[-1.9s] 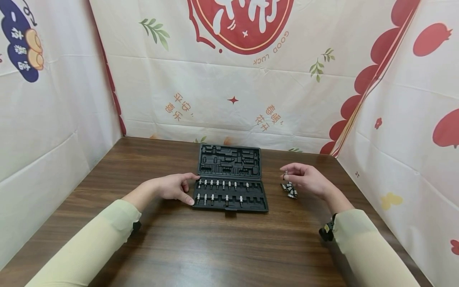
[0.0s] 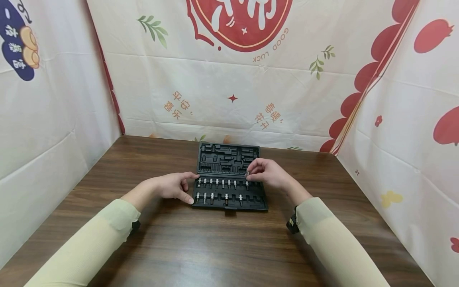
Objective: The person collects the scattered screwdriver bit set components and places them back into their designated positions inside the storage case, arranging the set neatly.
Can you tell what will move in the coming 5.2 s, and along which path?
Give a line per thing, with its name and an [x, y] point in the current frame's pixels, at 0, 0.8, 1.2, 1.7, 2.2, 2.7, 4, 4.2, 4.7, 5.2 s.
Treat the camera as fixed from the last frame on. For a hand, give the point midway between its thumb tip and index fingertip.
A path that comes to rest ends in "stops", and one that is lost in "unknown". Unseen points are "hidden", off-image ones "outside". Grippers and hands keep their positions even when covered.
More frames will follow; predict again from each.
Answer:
silver socket screwdriver bit: [247, 175] [242, 181] stops
right hand: [255, 175] [250, 182] stops

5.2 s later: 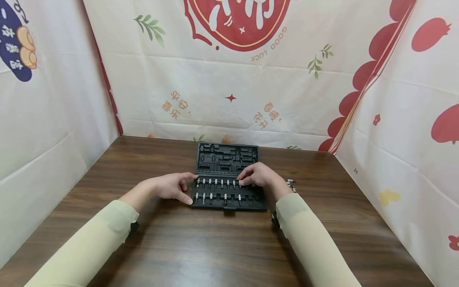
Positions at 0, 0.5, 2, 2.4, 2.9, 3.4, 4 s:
right hand: [246, 181] [246, 178] [245, 177] [246, 177] [250, 176] [270, 177] [297, 181]

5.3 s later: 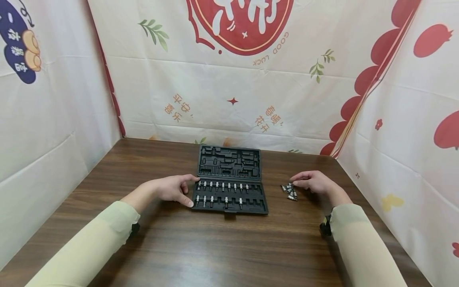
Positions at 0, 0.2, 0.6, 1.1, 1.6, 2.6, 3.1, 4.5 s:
silver socket screwdriver bit: [292, 183] [291, 183] [291, 184] [294, 182] [293, 174] [272, 177] [265, 179] [253, 187]
right hand: [299, 182] [298, 183] [299, 184] [302, 182] [298, 172] [278, 176] [271, 179] [259, 186]

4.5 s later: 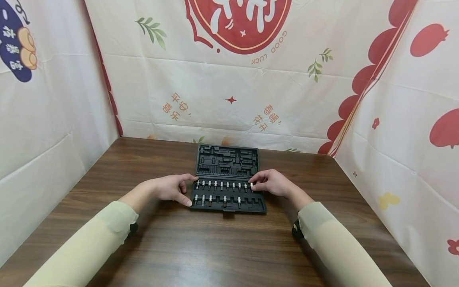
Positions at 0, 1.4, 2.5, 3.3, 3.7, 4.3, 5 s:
right hand: [257, 185] [257, 180] [257, 180] [257, 181] [257, 180] [257, 180] [272, 173]

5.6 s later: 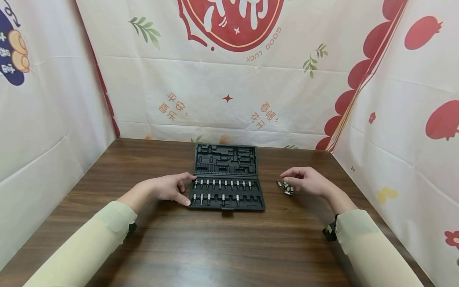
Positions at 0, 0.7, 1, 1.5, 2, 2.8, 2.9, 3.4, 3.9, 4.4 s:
silver socket screwdriver bit: hidden [292, 190] [291, 189] [295, 186] [299, 187] [293, 177] [288, 177] [277, 174] [271, 172] [265, 172]
right hand: [291, 179] [301, 187] [299, 187] [303, 186] [308, 188] [300, 178] [296, 177] [284, 174] [277, 171] [272, 172]

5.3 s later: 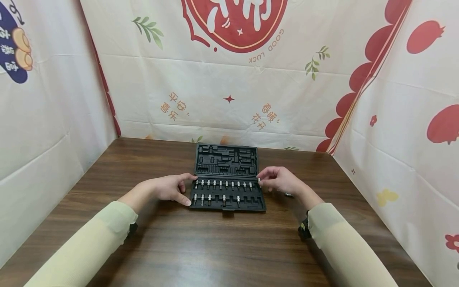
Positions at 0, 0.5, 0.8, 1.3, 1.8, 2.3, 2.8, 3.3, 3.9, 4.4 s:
right hand: [266, 181] [264, 181] [264, 183] [263, 183] [263, 183] [262, 182] [263, 182] [267, 179] [293, 181] [299, 192]

